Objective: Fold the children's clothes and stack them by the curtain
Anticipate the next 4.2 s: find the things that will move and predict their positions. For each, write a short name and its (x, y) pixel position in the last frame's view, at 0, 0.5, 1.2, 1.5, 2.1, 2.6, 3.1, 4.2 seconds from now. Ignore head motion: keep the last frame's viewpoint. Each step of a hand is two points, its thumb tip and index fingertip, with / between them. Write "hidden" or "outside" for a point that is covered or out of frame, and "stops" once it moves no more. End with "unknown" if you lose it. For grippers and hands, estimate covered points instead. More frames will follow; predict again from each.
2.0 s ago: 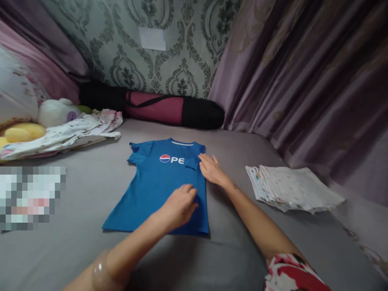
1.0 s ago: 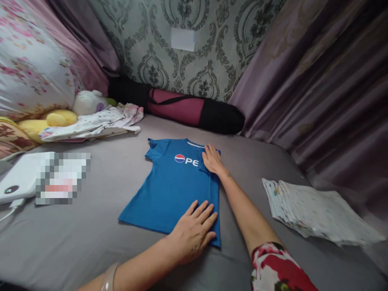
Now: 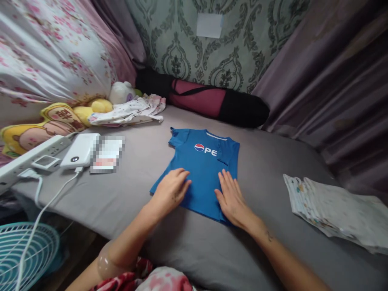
blue Pepsi T-shirt: (200, 171) (200, 171) (198, 169) (197, 172) (208, 173) (210, 175) (210, 177) (207, 176)
left hand: (189, 182)/(191, 175) (166, 175)/(163, 177) (165, 174)/(162, 178) (168, 176)/(165, 179) (177, 183)/(182, 181) (183, 189)/(187, 188) (184, 188)/(186, 188) (177, 198)/(183, 196)
right hand: (216, 190)/(217, 172) (191, 146)/(187, 151) (170, 133)/(175, 129) (176, 132)/(176, 132) (203, 127)/(203, 124) (213, 144)/(211, 141) (212, 142)/(218, 140) (200, 130)/(199, 132)

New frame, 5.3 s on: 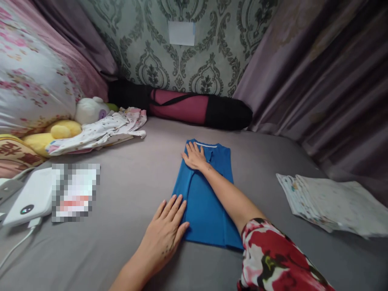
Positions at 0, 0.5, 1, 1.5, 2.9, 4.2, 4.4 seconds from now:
left hand: (188, 224)/(189, 203) (181, 219)/(185, 205) (162, 206)/(166, 196) (163, 209)/(169, 199) (185, 206)/(182, 208) (195, 244)/(194, 209) (196, 246)/(195, 209)

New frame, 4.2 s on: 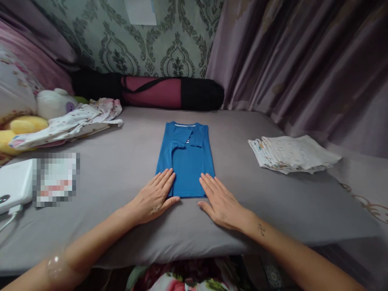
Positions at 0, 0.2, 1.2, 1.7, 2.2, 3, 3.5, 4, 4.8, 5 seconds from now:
blue Pepsi T-shirt: (186, 159) (186, 159) (188, 161) (187, 161) (185, 159) (185, 159) (185, 159) (186, 160) (186, 155) (186, 150)
left hand: (178, 199)/(177, 175) (179, 201)/(178, 175) (170, 150)/(174, 142) (174, 151)/(174, 142) (176, 153)/(173, 140) (178, 164)/(174, 149) (181, 201)/(180, 174) (166, 200)/(171, 195) (156, 177)/(164, 175) (164, 164)/(162, 169)
right hand: (200, 204)/(199, 180) (200, 202)/(199, 180) (191, 131)/(191, 134) (191, 127)/(189, 126) (170, 135)/(176, 129) (193, 144)/(197, 137) (195, 187)/(200, 169) (209, 199)/(205, 192) (214, 178)/(205, 174) (213, 164)/(208, 165)

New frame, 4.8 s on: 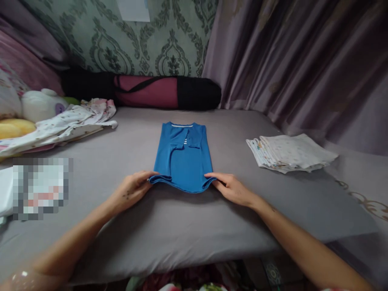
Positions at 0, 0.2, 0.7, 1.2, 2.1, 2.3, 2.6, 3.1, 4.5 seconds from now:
left hand: (153, 182)/(161, 178) (161, 167)/(159, 173) (159, 164)/(155, 160) (178, 176)/(181, 162) (183, 164)/(181, 150) (183, 167)/(179, 152) (179, 163)/(175, 149) (165, 155)/(162, 145) (160, 160)/(162, 150)
right hand: (213, 181)/(204, 177) (211, 165)/(207, 167) (214, 166)/(212, 160) (185, 185)/(179, 169) (188, 165)/(187, 150) (189, 166)/(190, 152) (190, 161)/(192, 148) (187, 165)/(183, 152) (186, 168)/(180, 155)

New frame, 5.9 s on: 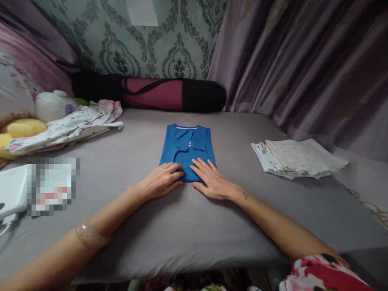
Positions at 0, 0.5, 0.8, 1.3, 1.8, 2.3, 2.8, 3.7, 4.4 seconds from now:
blue Pepsi T-shirt: (188, 154) (188, 152) (188, 152) (187, 152) (187, 174) (188, 161) (187, 156) stops
left hand: (183, 182)/(185, 175) (179, 178)/(183, 173) (165, 176)/(178, 170) (154, 174)/(173, 165) (143, 200)/(164, 189) (164, 153)/(165, 154) (164, 145)/(164, 145) (181, 149)/(179, 139) (182, 153)/(180, 144)
right hand: (193, 184)/(189, 167) (210, 177)/(200, 164) (214, 175)/(200, 166) (219, 172)/(204, 163) (233, 195)/(210, 191) (212, 152)/(211, 157) (210, 145)/(211, 147) (188, 151)/(187, 140) (187, 153)/(186, 144)

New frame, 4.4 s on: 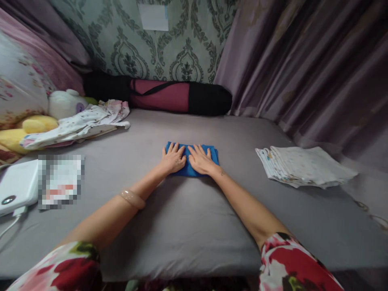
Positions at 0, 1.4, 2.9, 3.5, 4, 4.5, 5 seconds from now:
left hand: (186, 155)/(184, 146) (166, 148)/(168, 143) (182, 155)/(181, 146) (184, 155)/(181, 146) (181, 152)/(177, 145) (178, 148)/(176, 146) (177, 138)/(176, 135)
right hand: (191, 156)/(190, 147) (179, 158)/(184, 148) (185, 156)/(186, 146) (196, 155)/(201, 146) (203, 152)/(207, 148) (206, 150)/(205, 150) (211, 144)/(210, 140)

